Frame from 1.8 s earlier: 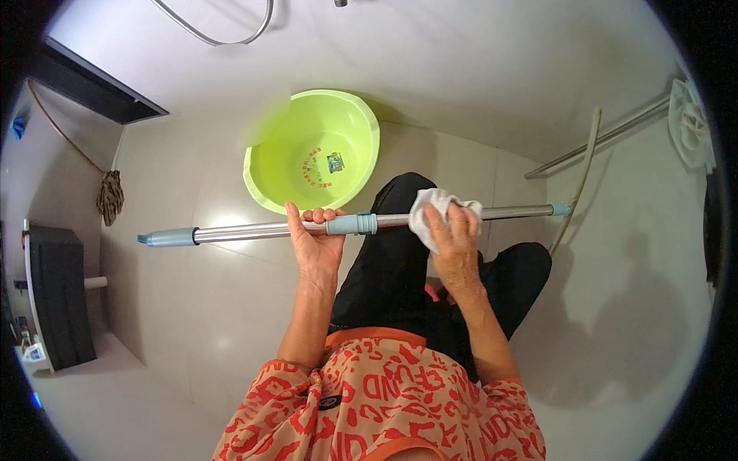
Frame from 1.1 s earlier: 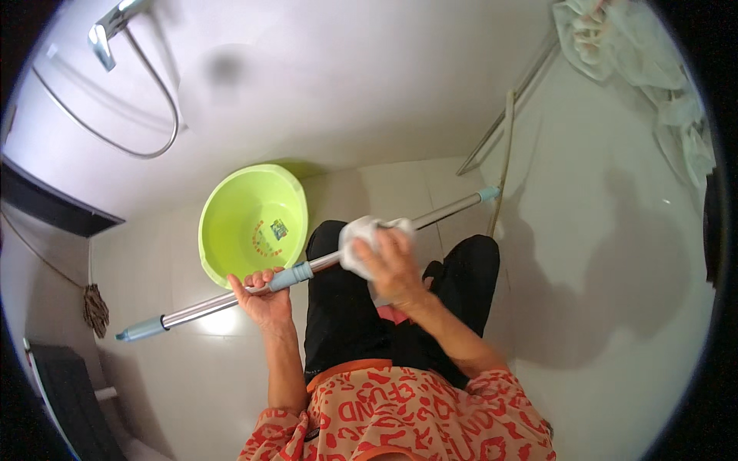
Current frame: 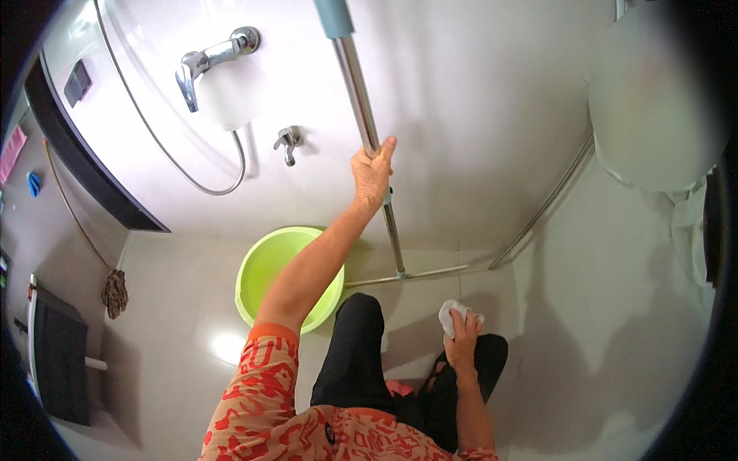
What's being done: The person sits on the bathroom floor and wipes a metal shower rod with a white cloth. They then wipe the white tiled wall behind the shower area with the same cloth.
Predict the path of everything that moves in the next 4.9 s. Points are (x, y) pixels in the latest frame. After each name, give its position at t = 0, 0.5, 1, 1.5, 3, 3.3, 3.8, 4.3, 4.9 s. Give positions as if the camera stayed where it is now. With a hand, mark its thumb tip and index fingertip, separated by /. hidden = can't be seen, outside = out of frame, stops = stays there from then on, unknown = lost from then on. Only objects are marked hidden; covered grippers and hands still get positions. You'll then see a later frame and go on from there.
floor squeegee with blue grip: (384, 194) (405, 186) (421, 178) (423, 171) stops
long metal rod: (573, 168) (573, 168) (573, 168) (573, 168) (554, 160) (529, 142) (385, 286) (365, 312) (348, 320)
white cloth: (457, 316) (446, 315) (442, 315) (446, 316) (484, 320) (487, 316) (451, 310) (416, 329) (324, 327)
left hand: (394, 136)/(386, 159) (420, 139)/(410, 156) (439, 134)/(430, 150) (414, 146)/(388, 144) (548, 175)/(545, 173) (491, 119)/(490, 115) (224, 270)/(249, 290) (281, 315)/(301, 326) (294, 339)/(299, 332)
right hand: (452, 333)/(454, 312) (441, 331)/(444, 310) (437, 331)/(440, 309) (441, 330)/(448, 310) (486, 320)/(490, 313) (492, 315)/(493, 306) (456, 308)/(455, 298) (420, 325)/(420, 317) (331, 349)/(315, 324)

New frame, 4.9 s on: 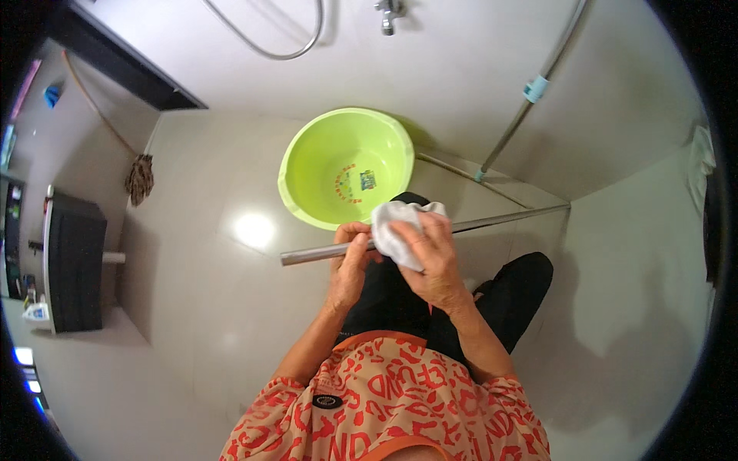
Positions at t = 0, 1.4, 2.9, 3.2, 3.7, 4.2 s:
long metal rod: (444, 229) (407, 234) (442, 228) (448, 223) (429, 225) (487, 219)
white cloth: (404, 228) (397, 233) (336, 237) (384, 232) (450, 216) (417, 221)
left hand: (361, 236)/(367, 228) (317, 258)/(306, 237) (295, 253)/(302, 232) (295, 255)/(295, 230) (305, 245)/(296, 218) (272, 248)/(301, 242)
right hand: (403, 256)/(398, 224) (397, 254)/(381, 228) (326, 259)/(318, 234) (378, 247)/(375, 225) (446, 227)/(444, 211) (407, 237)/(408, 216)

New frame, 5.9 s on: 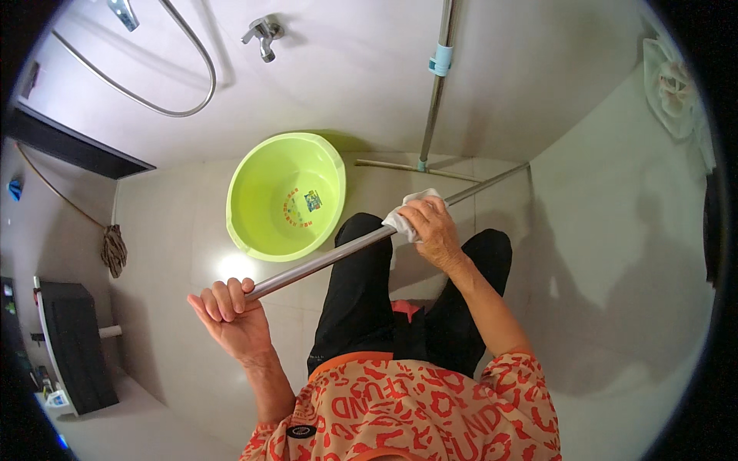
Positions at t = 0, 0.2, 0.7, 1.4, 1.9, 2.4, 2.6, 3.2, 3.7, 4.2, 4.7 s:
long metal rod: (375, 236) (376, 237) (394, 243) (395, 227) (357, 241) (336, 273) (346, 270) (378, 248) (371, 247) (394, 237) (405, 244)
white cloth: (409, 214) (434, 205) (314, 273) (443, 200) (402, 221) (359, 252) (367, 251) (434, 209) (400, 224) (457, 208) (458, 218)
left hand: (189, 296)/(218, 320) (193, 294)/(221, 320) (188, 313)/(231, 344) (187, 289)/(216, 323) (170, 285)/(133, 289) (299, 293)/(284, 295) (310, 293)/(290, 299) (330, 291)/(308, 297) (329, 284)/(310, 286) (341, 290)/(326, 296) (332, 310)/(315, 316)
right hand: (412, 228)/(403, 212) (432, 220)/(424, 203) (318, 292)/(307, 273) (441, 212)/(435, 199) (389, 232)/(392, 229) (342, 271)/(345, 268) (357, 263)/(362, 261) (418, 218)/(418, 211) (393, 232)/(390, 224) (494, 201)/(477, 183) (473, 204)/(488, 189)

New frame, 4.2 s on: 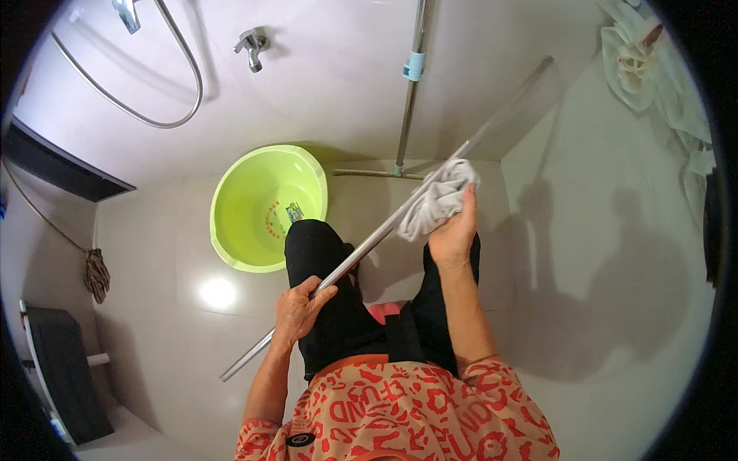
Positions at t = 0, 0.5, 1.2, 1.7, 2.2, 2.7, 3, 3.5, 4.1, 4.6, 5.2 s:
long metal rod: (381, 233) (391, 239) (385, 240) (399, 252) (387, 247) (395, 252) (402, 251) (394, 246) (400, 245) (370, 263) (366, 270)
white cloth: (438, 198) (440, 207) (400, 244) (472, 201) (401, 252) (429, 236) (478, 199) (356, 287) (447, 215) (379, 256) (477, 187)
left hand: (334, 288)/(319, 297) (326, 309)/(309, 318) (329, 305)/(309, 313) (328, 320)/(309, 326) (334, 311)/(316, 317) (336, 313)/(321, 315) (332, 317)/(314, 322) (336, 307)/(319, 312) (302, 325)/(287, 329) (353, 290)/(348, 264) (346, 297)/(336, 292)
right hand: (472, 187)/(454, 174) (453, 192)/(465, 179) (407, 226)/(407, 212) (488, 180)/(488, 169) (402, 255)/(401, 219) (437, 222)/(436, 202) (494, 181)/(492, 166) (354, 282)/(357, 256) (454, 199)/(455, 188) (377, 244)/(380, 232) (488, 163)/(492, 157)

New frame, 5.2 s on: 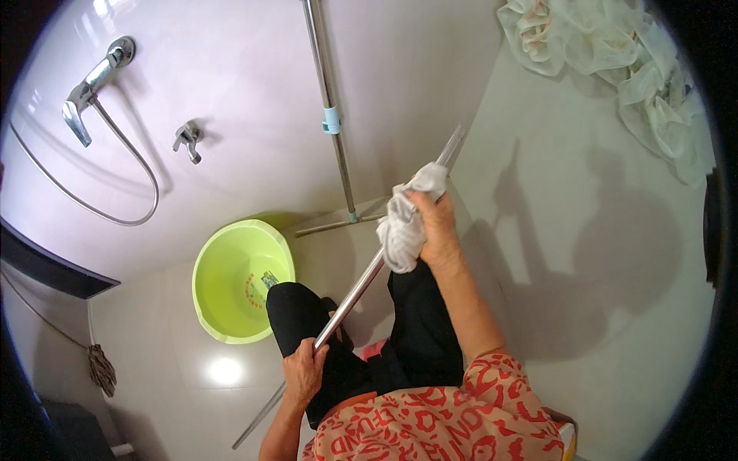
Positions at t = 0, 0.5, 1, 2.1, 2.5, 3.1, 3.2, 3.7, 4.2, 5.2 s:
long metal rod: (338, 318) (333, 323) (329, 332) (335, 335) (331, 335) (330, 334) (329, 333) (337, 336) (343, 333) (360, 341)
white cloth: (407, 217) (383, 258) (424, 213) (374, 263) (421, 187) (379, 248) (368, 269) (398, 226) (431, 186) (469, 207)
left hand: (326, 346)/(316, 344) (326, 348)/(315, 347) (320, 356)/(309, 355) (327, 354)/(324, 370) (322, 353)/(319, 373) (325, 346)/(323, 366) (325, 345)/(323, 365) (334, 348)/(328, 363) (337, 349)/(332, 341) (349, 357)/(345, 343)
right hand: (410, 192)/(415, 184) (383, 238)/(387, 225) (424, 187)/(425, 177) (370, 266)/(375, 248) (414, 191)/(424, 175) (370, 247)/(370, 241) (355, 271)/(357, 262) (385, 227)/(398, 205) (426, 196)/(441, 166) (469, 219)/(473, 206)

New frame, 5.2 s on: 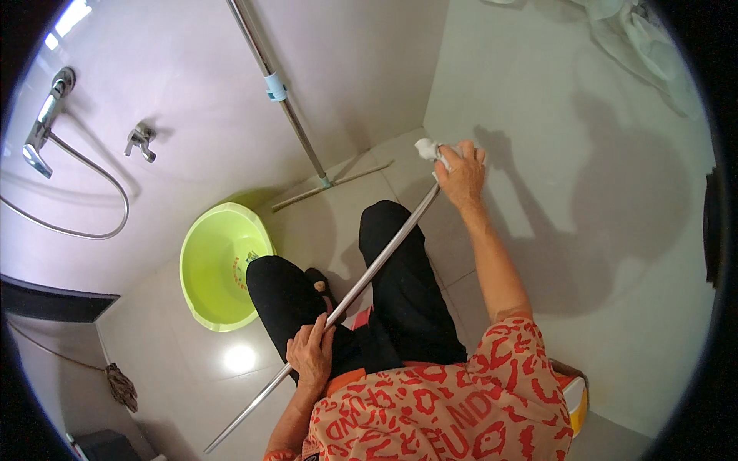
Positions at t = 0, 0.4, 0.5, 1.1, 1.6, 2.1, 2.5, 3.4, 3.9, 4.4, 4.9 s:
long metal rod: (339, 311) (338, 313) (338, 314) (337, 314) (348, 305) (346, 299) (343, 300) (346, 292) stops
white cloth: (435, 153) (385, 214) (383, 222) (424, 169) (350, 262) (416, 132) (384, 176) (469, 189) (395, 165) (420, 131) (392, 173)
left hand: (330, 330)/(323, 316) (329, 332)/(321, 319) (329, 333)/(321, 319) (332, 330)/(324, 316) (347, 308)/(348, 312) (347, 304)/(346, 305) (340, 307)/(341, 308) stops
right hand: (436, 165)/(439, 152) (395, 229)/(396, 212) (393, 236)/(394, 219) (425, 186)/(432, 169) (358, 267)/(357, 254) (418, 149)/(423, 133) (389, 195)/(392, 175) (492, 151)/(482, 161) (399, 184)/(410, 168) (423, 153)/(428, 125) (403, 193)/(401, 173)

